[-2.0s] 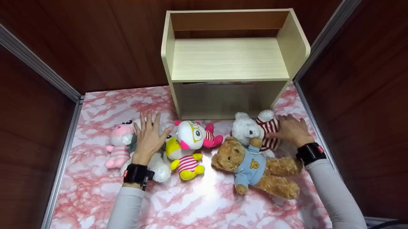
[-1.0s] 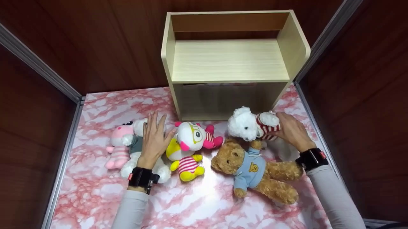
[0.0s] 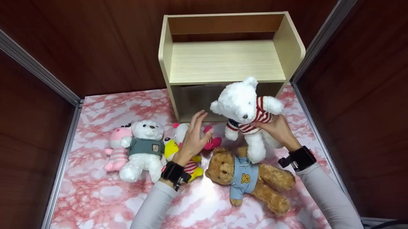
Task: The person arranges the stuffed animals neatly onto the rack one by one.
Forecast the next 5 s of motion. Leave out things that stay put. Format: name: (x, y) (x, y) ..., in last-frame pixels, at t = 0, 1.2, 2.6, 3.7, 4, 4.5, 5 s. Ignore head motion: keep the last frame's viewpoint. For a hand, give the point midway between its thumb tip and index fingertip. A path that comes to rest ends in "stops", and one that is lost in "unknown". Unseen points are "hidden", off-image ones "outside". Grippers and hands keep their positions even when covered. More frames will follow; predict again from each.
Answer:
white teddy bear in red striped sweater: (251, 116) (230, 117) (238, 115) (243, 97) stops
left hand: (213, 119) (220, 116) (203, 124) (204, 127) stops
right hand: (260, 115) (242, 117) (245, 120) (251, 97) stops

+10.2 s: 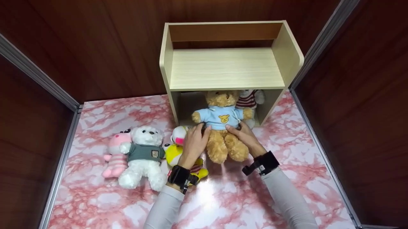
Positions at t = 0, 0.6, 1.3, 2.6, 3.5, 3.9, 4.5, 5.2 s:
brown teddy bear in blue hoodie: (223, 121) (226, 111) (215, 104) (215, 98) (210, 95) (210, 103) stops
left hand: (210, 123) (205, 136) (206, 148) (204, 149) (204, 149) (205, 150) (205, 150) (194, 146)
right hand: (230, 120) (235, 110) (226, 100) (224, 102) (221, 114) (225, 118) (232, 121) (239, 124)

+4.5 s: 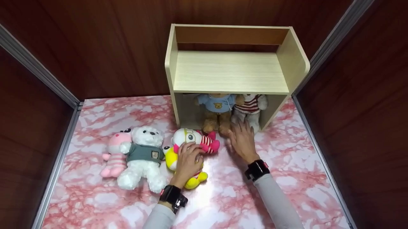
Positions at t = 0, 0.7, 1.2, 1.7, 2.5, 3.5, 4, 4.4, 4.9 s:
white teddy bear in green shirt: (144, 156) (144, 156) (144, 156) (149, 156) (149, 152) (192, 136) (206, 135) (211, 134) (215, 133)
left hand: (206, 153) (195, 148) (156, 129) (149, 134) (145, 136) (191, 126) (201, 125) (206, 122) (209, 120)
right hand: (233, 125) (241, 128) (243, 127) (245, 129) (245, 132) (229, 130) (223, 130) stops

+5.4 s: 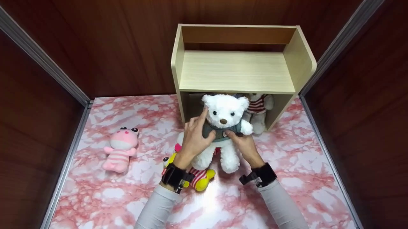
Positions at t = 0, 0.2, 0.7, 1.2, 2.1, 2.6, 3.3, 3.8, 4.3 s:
white teddy bear in green shirt: (221, 132) (223, 132) (233, 130) (214, 116) (201, 107) stops
left hand: (213, 117) (204, 117) (201, 135) (201, 143) (201, 147) (211, 128) (213, 121) (214, 120) (209, 112)
right hand: (231, 126) (235, 126) (244, 126) (226, 113) (213, 98) (215, 99) (212, 103) (222, 116) (223, 120)

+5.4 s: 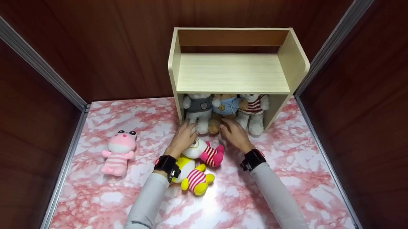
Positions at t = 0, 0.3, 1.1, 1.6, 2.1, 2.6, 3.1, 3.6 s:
pink and white plush panda with yellow glasses: (201, 151) (201, 151) (201, 150) (203, 148) (213, 143) (230, 134) (261, 92) hidden
left hand: (200, 126) (193, 127) (191, 137) (196, 136) (209, 129) (207, 129) (205, 145) unknown
right hand: (225, 120) (230, 122) (238, 129) (238, 130) (224, 140) (240, 133) (271, 92) unknown

